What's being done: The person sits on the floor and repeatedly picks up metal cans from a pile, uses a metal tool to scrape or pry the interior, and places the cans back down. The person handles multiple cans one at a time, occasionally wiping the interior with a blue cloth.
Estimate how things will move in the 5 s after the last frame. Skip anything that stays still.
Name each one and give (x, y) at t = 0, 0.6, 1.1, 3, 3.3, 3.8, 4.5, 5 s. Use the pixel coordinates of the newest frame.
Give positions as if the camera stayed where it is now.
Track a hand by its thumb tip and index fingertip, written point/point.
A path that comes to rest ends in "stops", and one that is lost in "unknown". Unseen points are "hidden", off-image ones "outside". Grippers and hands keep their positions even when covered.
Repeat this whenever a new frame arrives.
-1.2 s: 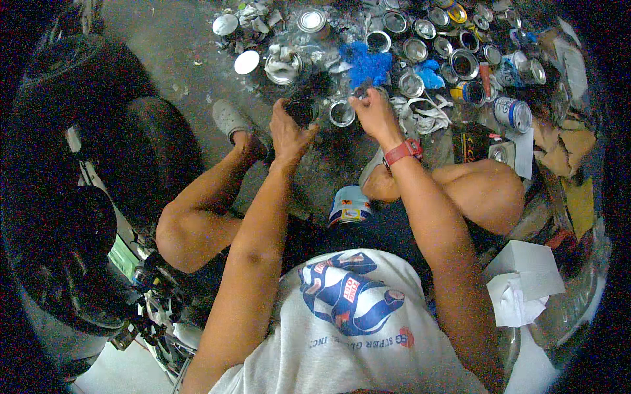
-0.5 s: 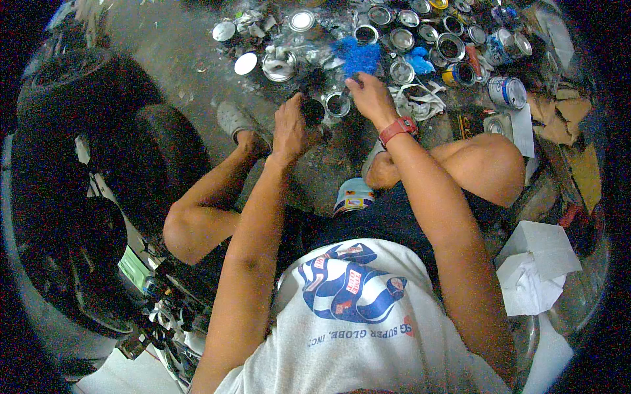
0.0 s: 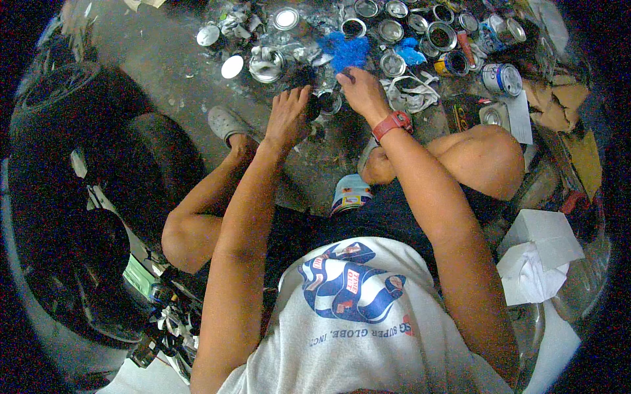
black paint cup: (311, 106) (313, 105) (292, 81) (323, 75) stops
small open silver paint can: (329, 101) (329, 101) (329, 101) (346, 104) (348, 112) (342, 115) stops
long flat metal stirring tool: (346, 73) (347, 72) hidden (339, 104) (353, 90) (343, 108) (342, 101) (342, 106)
left hand: (302, 113)/(306, 85) (305, 107)/(310, 83) (303, 94)/(278, 68) (352, 122)/(335, 97) (352, 130)/(334, 104) (344, 135)/(327, 106) stops
right hand: (334, 75)/(344, 72) (335, 74)/(345, 71) (323, 109)/(322, 105) (340, 107)/(342, 103) (342, 105)/(348, 100) (335, 111)/(340, 106) stops

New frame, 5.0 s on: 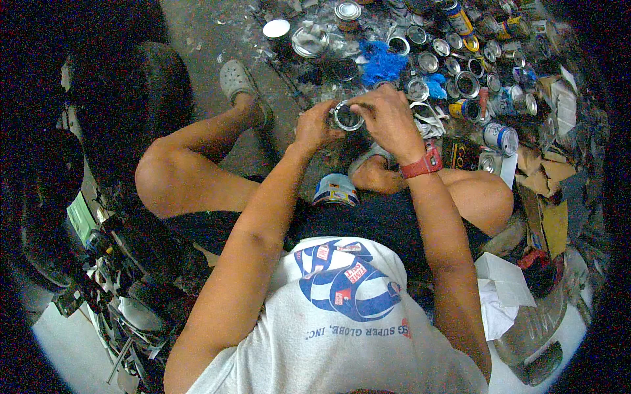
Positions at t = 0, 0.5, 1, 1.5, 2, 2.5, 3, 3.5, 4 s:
small open silver paint can: (346, 115) (343, 112) (345, 113) (346, 108) (351, 104) (369, 95) (397, 95) (413, 101) (426, 114)
long flat metal stirring tool: (361, 108) (360, 110) (362, 104) (358, 107) (372, 104) (429, 103) (494, 114) (513, 123) (511, 137)
left hand: (341, 135)/(335, 101) (340, 133)/(334, 99) (340, 132)/(334, 99) (341, 129)/(336, 95) (343, 122)/(339, 88) (364, 118)/(355, 80) (390, 119)/(382, 78) (405, 125)/(401, 79) (412, 138)/(415, 90)
right hand: (352, 112)/(355, 106) (352, 114)/(356, 107) (352, 113)/(352, 106) (355, 117)/(353, 109) (366, 110)/(363, 101) (457, 97)/(442, 96) (544, 121)/(524, 114) (568, 137)/(544, 124) (560, 148)/(542, 139)

